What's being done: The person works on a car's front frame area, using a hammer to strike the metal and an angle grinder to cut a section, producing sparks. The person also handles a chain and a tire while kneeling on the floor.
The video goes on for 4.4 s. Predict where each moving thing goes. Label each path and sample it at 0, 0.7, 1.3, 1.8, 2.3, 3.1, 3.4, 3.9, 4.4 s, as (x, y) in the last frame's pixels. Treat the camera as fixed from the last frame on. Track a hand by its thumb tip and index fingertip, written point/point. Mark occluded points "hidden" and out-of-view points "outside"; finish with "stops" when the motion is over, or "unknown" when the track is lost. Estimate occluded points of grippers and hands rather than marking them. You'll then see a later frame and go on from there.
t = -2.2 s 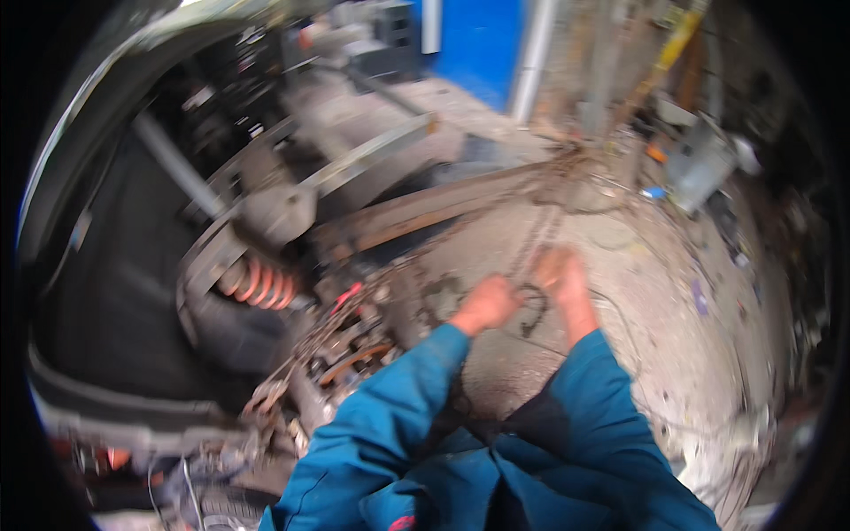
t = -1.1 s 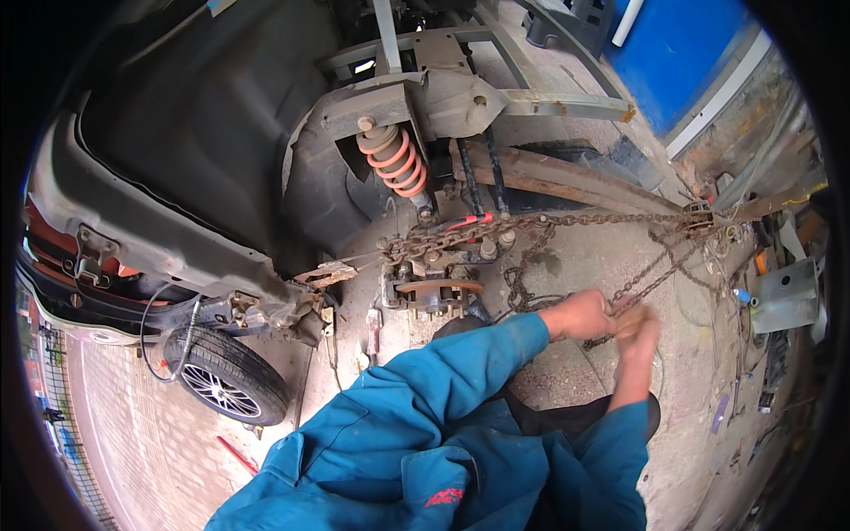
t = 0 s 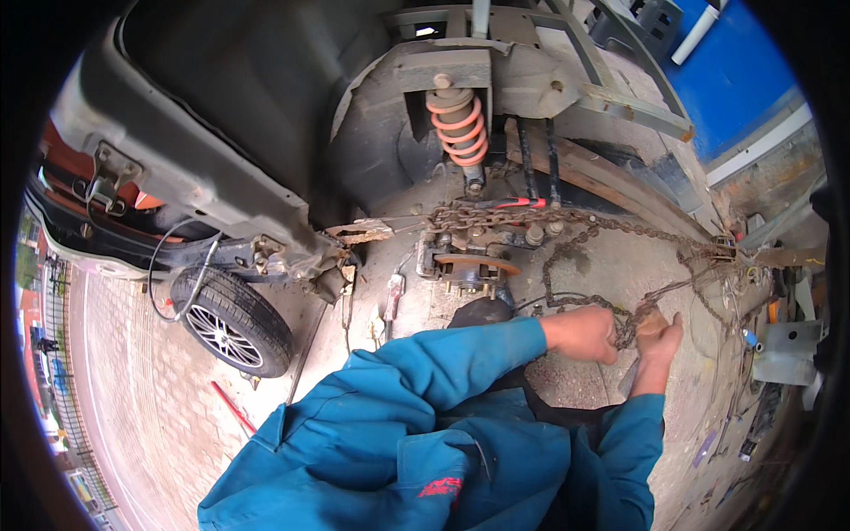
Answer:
rusty metal chain: (627, 323) (576, 305) (617, 232) (607, 239) (602, 239) (611, 241) (609, 242) (602, 239) (598, 222)
left hand: (607, 354)/(589, 350) (549, 258)/(542, 249) (590, 233)/(572, 221) (582, 235)/(567, 224) (579, 234)/(565, 223) (578, 234)/(565, 225) (577, 236)/(564, 226) (581, 236)/(565, 226) (590, 226)/(573, 220)
right hand: (668, 308)/(651, 298) (598, 313)/(599, 318) (682, 296)/(692, 298) (722, 270)/(713, 280) (710, 278)/(707, 281) (649, 294)/(653, 288) (707, 280)/(725, 276) (625, 301)/(626, 295) (548, 306)/(550, 302)

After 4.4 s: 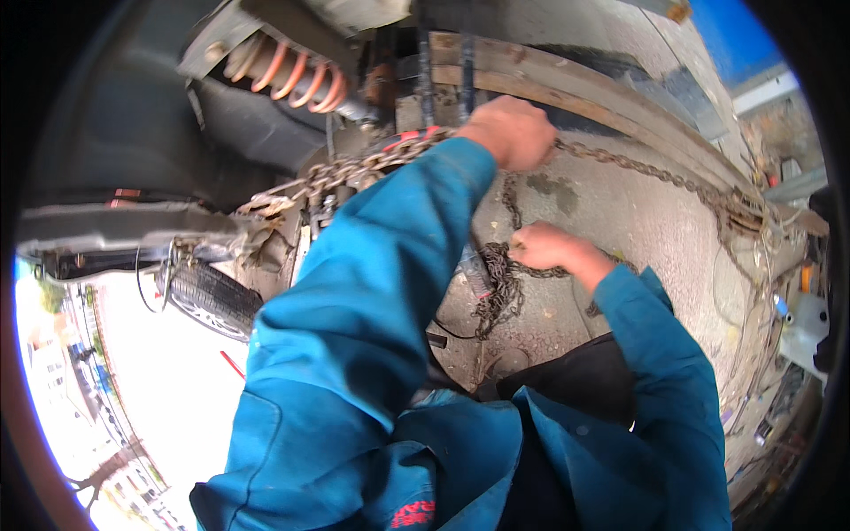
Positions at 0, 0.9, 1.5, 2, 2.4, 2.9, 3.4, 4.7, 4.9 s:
rusty metal chain: (564, 149) (463, 145) stops
angle grinder: (471, 269) (406, 280) (212, 313) (278, 291) (313, 286) (279, 261) (269, 252) (265, 245) (265, 245)
left hand: (550, 154)/(526, 147) (445, 358)/(443, 352) (321, 331)/(305, 314) (338, 323)/(328, 316) (349, 323)/(335, 321) (328, 305)/(321, 301) (322, 291)/(301, 293) (325, 285)/(304, 286) (325, 284)/(304, 284)
right hand: (515, 257)/(521, 250) (436, 301)/(444, 275) (266, 315)/(265, 297) (287, 274)/(296, 276) (321, 257)/(345, 264) (282, 272)/(306, 253) (268, 267)/(294, 243) stops

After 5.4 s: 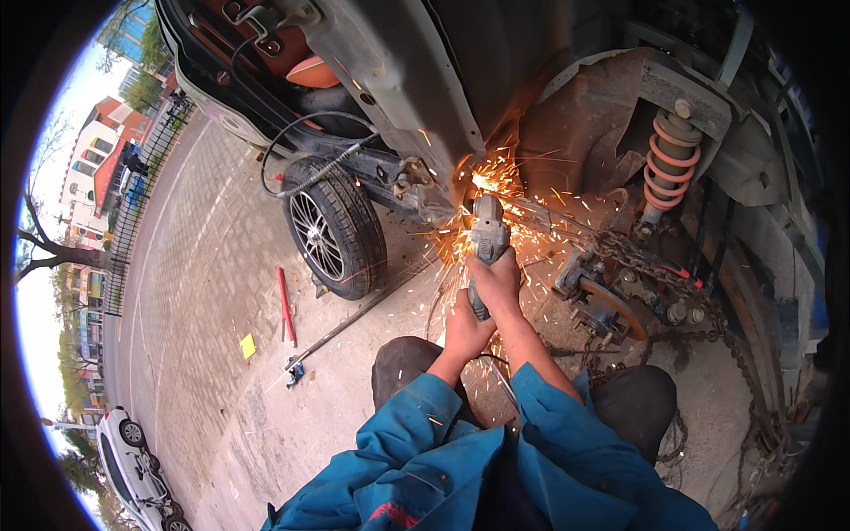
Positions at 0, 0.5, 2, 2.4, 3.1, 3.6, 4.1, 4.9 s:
right hand: (468, 256)/(494, 252) (469, 256)/(494, 251) (471, 260)/(497, 256) (472, 261)/(498, 256) (474, 263)/(500, 257) (477, 264)/(502, 258) stops

